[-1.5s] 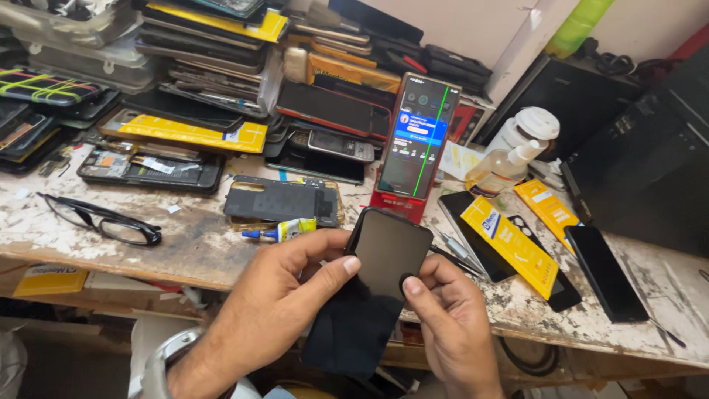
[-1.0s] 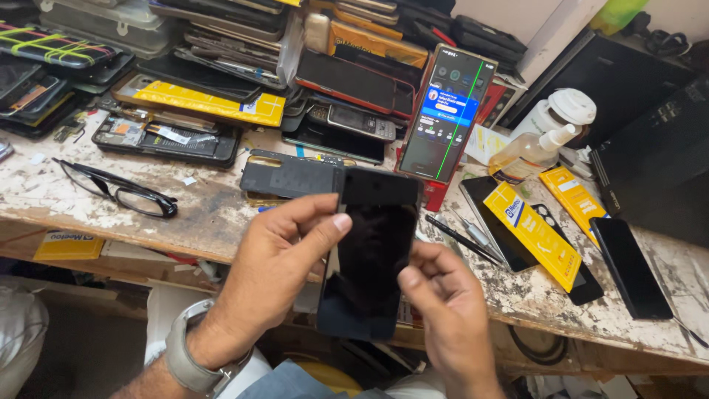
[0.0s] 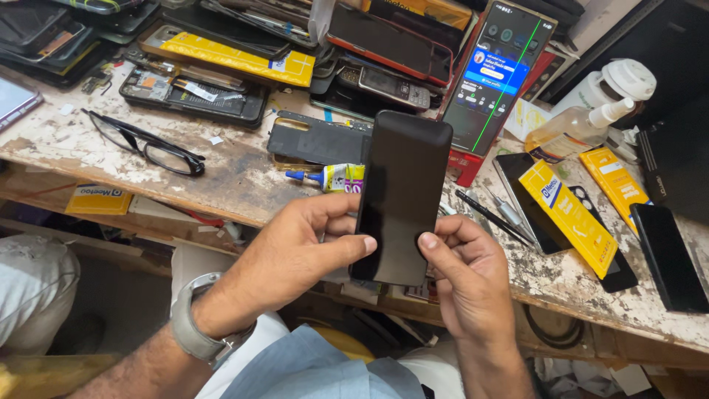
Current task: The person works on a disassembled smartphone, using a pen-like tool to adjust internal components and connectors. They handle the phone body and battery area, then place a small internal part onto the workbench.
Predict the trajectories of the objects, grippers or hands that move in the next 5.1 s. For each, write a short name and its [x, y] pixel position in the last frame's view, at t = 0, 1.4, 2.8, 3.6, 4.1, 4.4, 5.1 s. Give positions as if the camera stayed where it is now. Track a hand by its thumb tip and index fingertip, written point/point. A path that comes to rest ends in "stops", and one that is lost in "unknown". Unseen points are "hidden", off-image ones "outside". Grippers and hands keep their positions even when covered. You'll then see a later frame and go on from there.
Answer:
disassembled black smartphone with silver and yellow battery: [401, 198] [213, 247] [225, 239] [234, 244] [258, 243] [287, 281] [289, 327]
left hand: [369, 241]/[391, 210] [222, 262]/[237, 217] [243, 259]/[253, 238] [254, 268]/[263, 241] [284, 283]/[290, 254] [194, 259]/[271, 254] [331, 292]/[310, 302]
right hand: [428, 238]/[430, 231] [312, 287]/[316, 257] [375, 255]/[378, 237] [371, 261]/[363, 247] [337, 284]/[338, 285] [374, 280]/[380, 283] [361, 300]/[365, 299]

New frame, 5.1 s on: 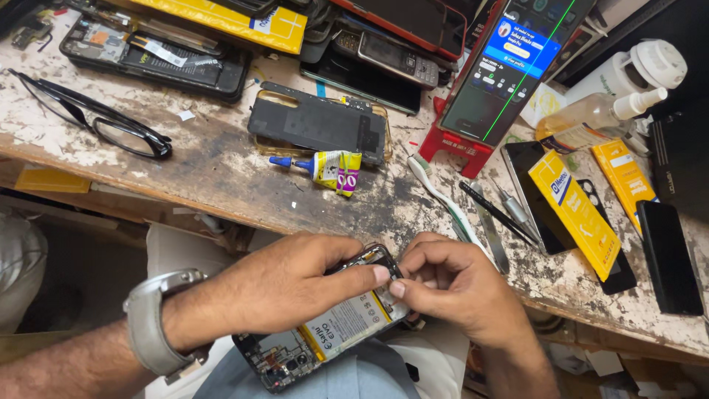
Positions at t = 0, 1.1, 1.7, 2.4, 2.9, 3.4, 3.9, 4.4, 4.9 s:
left hand: [376, 285]/[345, 290] [365, 273]/[350, 274] [359, 274]/[343, 275] [355, 275]/[347, 271] [358, 278]/[350, 277] [360, 282]/[352, 277] [366, 282]/[364, 289] [371, 276]/[344, 282] [372, 281]/[345, 285]
right hand: [400, 290]/[403, 288] [402, 266]/[405, 250] [397, 269]/[399, 251] [395, 271]/[398, 251] [388, 272]/[397, 251] [394, 276]/[389, 259] [386, 291]/[386, 260] [395, 284]/[398, 275] [398, 282]/[400, 265]

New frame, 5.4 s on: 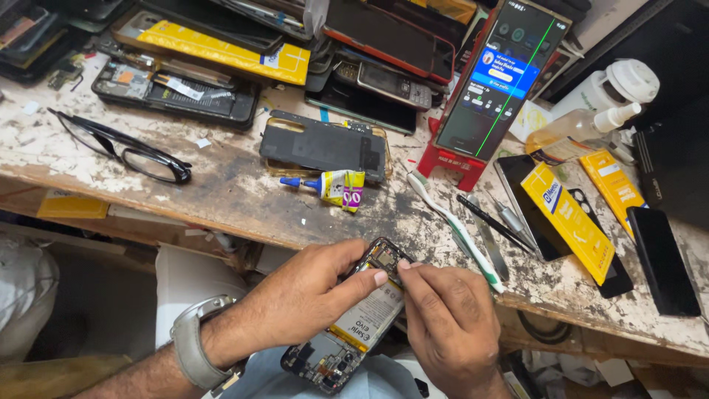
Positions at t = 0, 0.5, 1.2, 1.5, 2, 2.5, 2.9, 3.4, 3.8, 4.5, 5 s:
disassembled black smartphone with silver and yellow battery: [348, 316] [348, 320] [348, 331] [346, 337] [339, 335] [338, 333] [334, 335] [336, 329] stops
left hand: [382, 276]/[360, 282] [383, 279]/[359, 286] [383, 288]/[373, 289] [384, 298]/[380, 293] [372, 300]/[369, 286] [373, 298]/[370, 278] [373, 303]/[370, 285] [366, 303]/[370, 282] [361, 298]/[362, 277] [364, 300]/[370, 279] [368, 277]/[372, 294]
right hand: [409, 285]/[405, 264] [404, 286]/[407, 270] [403, 283]/[414, 268] [393, 287]/[399, 261] [384, 286]/[391, 257] [385, 286]/[392, 257] [383, 283]/[388, 256] [378, 285]/[388, 253] [376, 279]/[386, 251] [378, 279]/[384, 248] [393, 289]/[399, 263]

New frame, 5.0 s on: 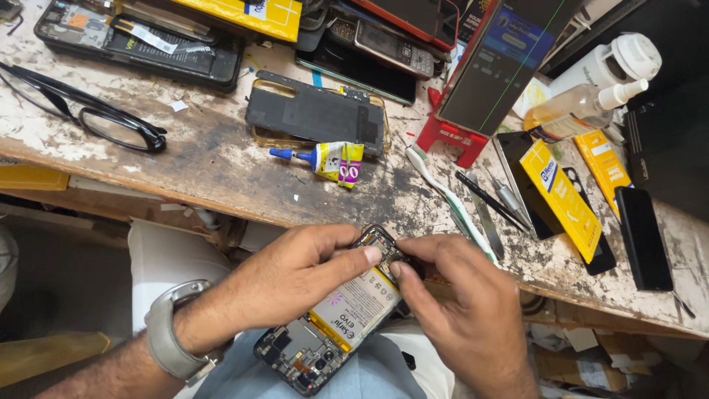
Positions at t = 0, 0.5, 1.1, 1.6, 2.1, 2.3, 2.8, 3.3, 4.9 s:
disassembled black smartphone with silver and yellow battery: [336, 310] [339, 307] [337, 316] [340, 315] [347, 312] [351, 313] [346, 316] [342, 315] hidden
left hand: [373, 258]/[375, 275] [368, 260]/[360, 265] [365, 262]/[362, 268] [364, 267]/[362, 269] [367, 262]/[376, 265] [370, 261]/[370, 267] [365, 261]/[363, 264] [361, 265]/[358, 269] [416, 203]/[412, 200]
right hand: [399, 270]/[407, 243] [396, 267]/[404, 244] [398, 282]/[388, 261] [394, 272]/[400, 251] [396, 263]/[404, 247] [399, 261]/[405, 246] [392, 264]/[400, 252] [393, 263]/[402, 250] [421, 199]/[425, 181]

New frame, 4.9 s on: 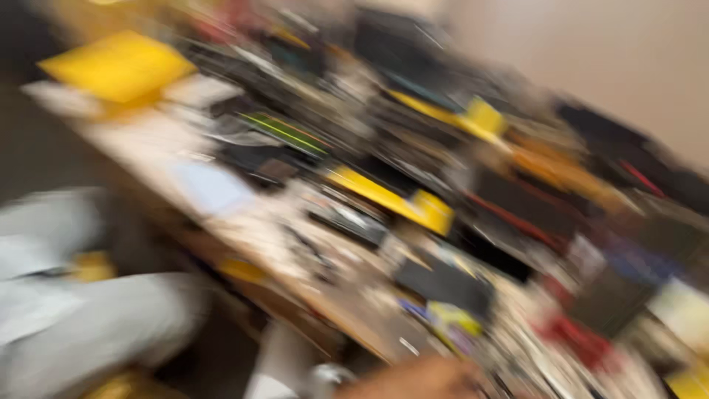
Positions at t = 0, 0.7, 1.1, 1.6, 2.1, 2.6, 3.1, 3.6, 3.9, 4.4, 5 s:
left hand: [489, 394]/[488, 389] outside outside outside outside outside outside outside outside outside outside
right hand: [502, 392]/[506, 373] outside outside outside outside outside outside outside outside outside outside

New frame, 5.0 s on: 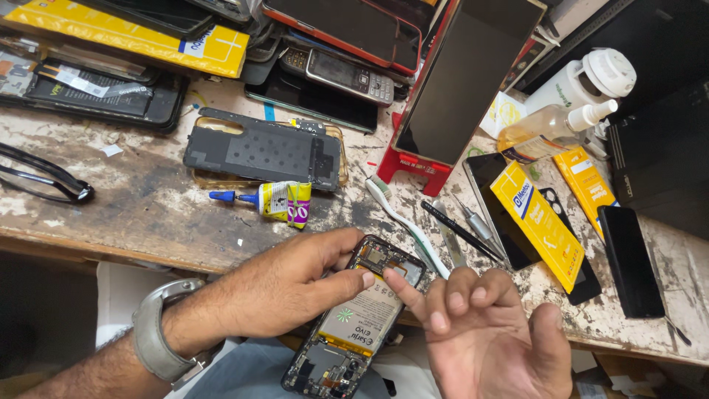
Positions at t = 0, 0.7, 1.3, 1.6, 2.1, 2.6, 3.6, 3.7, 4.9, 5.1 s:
disassembled black smartphone with silver and yellow battery: [356, 319] [347, 332] [350, 328] [353, 323] [353, 320] [352, 318] [355, 316] [354, 318] [347, 327] [348, 322]
left hand: [370, 281]/[375, 268] [361, 285]/[374, 259] [367, 288]/[370, 267] [367, 282]/[379, 271] [366, 280]/[365, 271] [363, 279]/[345, 273] [367, 274]/[358, 272] [368, 275]/[356, 276] [356, 256]/[374, 263] [355, 255]/[369, 265]
right hand: [557, 312]/[484, 307] [361, 264]/[363, 250] [378, 281]/[383, 239] [456, 287]/[459, 263] [549, 323]/[481, 303] [542, 344]/[467, 325] [438, 314]/[438, 298] [417, 291]/[428, 277] [400, 276]/[406, 254] [403, 275]/[412, 259]

